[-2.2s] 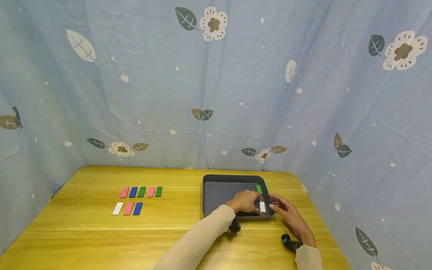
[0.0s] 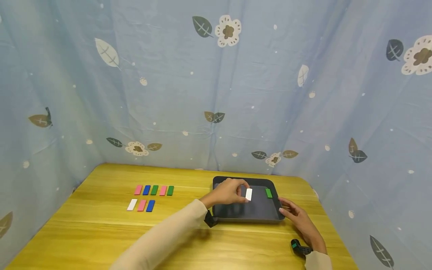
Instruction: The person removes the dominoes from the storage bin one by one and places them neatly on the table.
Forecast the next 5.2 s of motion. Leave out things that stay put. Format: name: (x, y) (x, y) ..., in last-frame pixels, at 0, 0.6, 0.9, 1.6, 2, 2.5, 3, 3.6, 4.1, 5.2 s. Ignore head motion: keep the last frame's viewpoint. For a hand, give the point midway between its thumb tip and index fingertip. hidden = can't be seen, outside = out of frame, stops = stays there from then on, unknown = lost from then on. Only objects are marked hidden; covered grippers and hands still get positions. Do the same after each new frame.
white domino: (249, 194) (233, 193) (225, 193) (204, 195) (192, 197) (174, 199) (164, 201) (161, 204) stops
left hand: (247, 196) (231, 195) (223, 195) (203, 196) (189, 198) (172, 201) (161, 202) (159, 204) (158, 206) (172, 192)

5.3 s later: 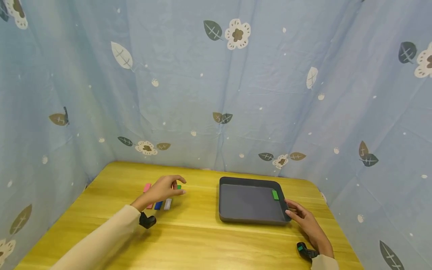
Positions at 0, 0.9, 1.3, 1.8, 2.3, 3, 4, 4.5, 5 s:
left hand: (183, 189) (227, 180) (247, 181) (258, 185) (264, 187) (269, 193) (274, 197) (273, 197) (273, 194)

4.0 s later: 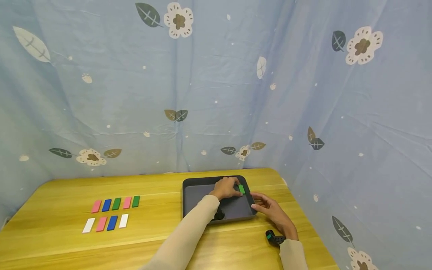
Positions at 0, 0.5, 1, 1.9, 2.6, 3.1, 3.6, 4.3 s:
light green domino: (242, 189) (241, 189) (240, 187) (229, 179) (217, 183) (203, 187) (188, 194) (163, 204)
left hand: (239, 190) (238, 190) (237, 188) (228, 180) (214, 184) (200, 188) (185, 196) (160, 204)

